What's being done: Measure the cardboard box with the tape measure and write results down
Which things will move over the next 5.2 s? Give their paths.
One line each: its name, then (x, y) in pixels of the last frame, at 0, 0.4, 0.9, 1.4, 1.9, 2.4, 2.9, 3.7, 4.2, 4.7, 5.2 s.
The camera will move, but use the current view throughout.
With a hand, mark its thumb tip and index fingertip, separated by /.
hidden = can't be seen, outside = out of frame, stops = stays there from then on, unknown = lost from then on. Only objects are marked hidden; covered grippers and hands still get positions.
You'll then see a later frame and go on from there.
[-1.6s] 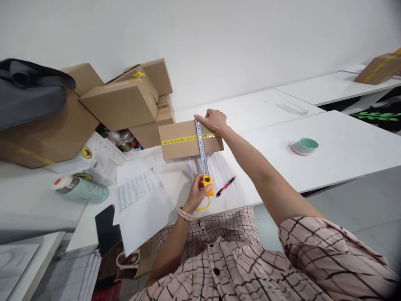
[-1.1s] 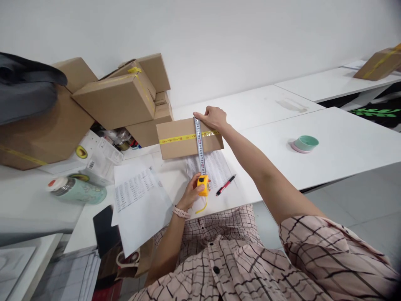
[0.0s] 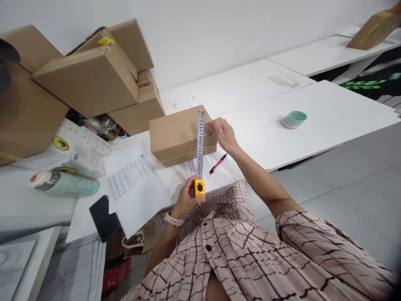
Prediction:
yellow tape measure: (199, 188) (207, 205) (164, 145) (170, 133) stops
red and black pen: (218, 164) (218, 164) (217, 165) (225, 171) (229, 169) (212, 160) (214, 163) (217, 161) stops
left hand: (205, 197)/(199, 179) (213, 216)/(203, 186) (175, 154)/(157, 132) (197, 177)/(197, 168) (215, 194)/(210, 178) (213, 191)/(209, 178) stops
right hand: (212, 122)/(206, 127) (231, 152)/(227, 154) (217, 156)/(223, 155) (229, 161)/(224, 159) (215, 167)/(218, 171) (201, 164)/(204, 166) (204, 166)/(209, 170) (204, 163)/(207, 163) (203, 165)/(207, 167) (203, 166)/(208, 168) (204, 163)/(208, 163)

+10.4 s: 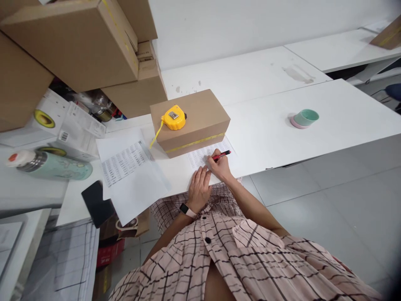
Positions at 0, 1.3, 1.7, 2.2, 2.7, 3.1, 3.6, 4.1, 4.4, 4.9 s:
yellow tape measure: (174, 118) (189, 128) (135, 116) (139, 122) (149, 139) (200, 149) (204, 151) (156, 155) (145, 153) (145, 128)
left hand: (210, 184)/(210, 171) (196, 125)/(190, 115) (130, 106)/(132, 109) (136, 113)/(138, 117) (154, 142)/(154, 129) (205, 145)/(208, 144) (209, 140)/(211, 142) (164, 153)/(152, 146) (152, 151)/(143, 145) (150, 123)/(143, 116)
right hand: (209, 156)/(214, 161) (215, 120)/(208, 123) (224, 88)/(229, 90) (215, 102)/(218, 104) (220, 89)/(221, 92) (183, 90)/(184, 94) (184, 94)/(186, 101) (230, 102)/(222, 104) (220, 115)/(216, 110) (204, 82)/(210, 85)

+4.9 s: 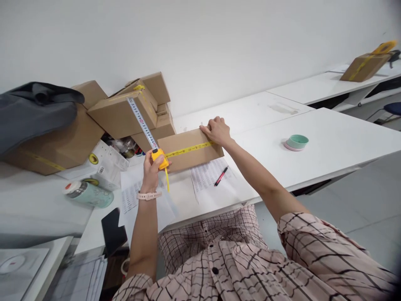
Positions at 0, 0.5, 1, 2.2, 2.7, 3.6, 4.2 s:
yellow tape measure: (160, 159) (198, 170) (208, 179) (211, 218) (205, 208) (177, 153) (177, 153)
red and black pen: (221, 176) (221, 176) (221, 176) (221, 176) (221, 175) (236, 178) (226, 180)
left hand: (163, 155)/(158, 151) (205, 170)/(199, 163) (214, 178)/(208, 172) (220, 231)/(212, 205) (213, 218)/(193, 188) (225, 213)/(218, 194) (222, 208)/(217, 192)
right hand: (201, 125)/(206, 126) (194, 118)/(195, 126) (189, 120)/(195, 126) (227, 146)/(219, 146) (219, 182)/(218, 188) (232, 180)/(234, 175) (211, 178)/(217, 182)

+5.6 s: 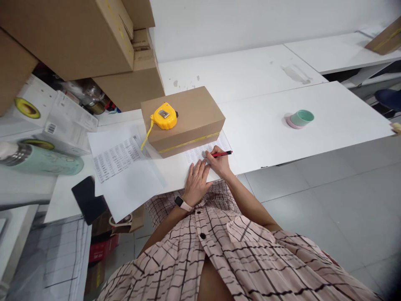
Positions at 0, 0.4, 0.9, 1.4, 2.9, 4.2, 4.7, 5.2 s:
yellow tape measure: (165, 116) (165, 116) (165, 116) (165, 116) (165, 116) (159, 127) (127, 121) (129, 119)
red and black pen: (220, 154) (221, 154) (222, 153) (222, 153) (236, 154) (240, 164) stops
right hand: (207, 151)/(214, 157) (207, 151)/(214, 157) (208, 151)/(215, 157) (209, 152)/(215, 157) (229, 147)/(230, 146) (222, 101)/(221, 104) (206, 101)/(210, 99) (207, 101)/(215, 107)

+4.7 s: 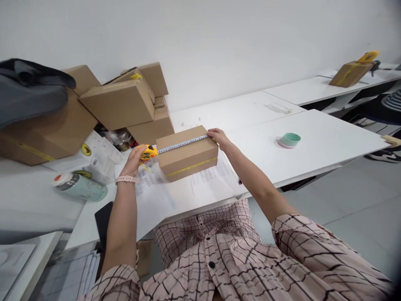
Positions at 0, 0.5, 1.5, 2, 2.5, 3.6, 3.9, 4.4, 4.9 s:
cardboard box with yellow tape: (187, 153) (187, 153) (187, 153) (187, 153) (186, 148) (184, 139) (183, 139) (185, 152) (191, 152)
yellow tape measure: (148, 153) (149, 151) (200, 169) (187, 177) (154, 164) (201, 182) (199, 183) (198, 198) (205, 208)
left hand: (147, 145)/(147, 147) (148, 145)/(149, 147) (201, 157)/(203, 161) (192, 171)/(187, 166) (161, 159)/(154, 157) (208, 181)/(202, 173) (206, 182)/(201, 173) (205, 203)/(197, 188) (213, 215)/(204, 193)
right hand: (206, 133)/(209, 132) (207, 133)/(214, 138) (184, 127)/(184, 130) (194, 113)/(192, 118) (205, 129)/(205, 130) (195, 123)/(186, 120) (194, 124)/(185, 120) (192, 142)/(195, 133) (223, 143)/(215, 137)

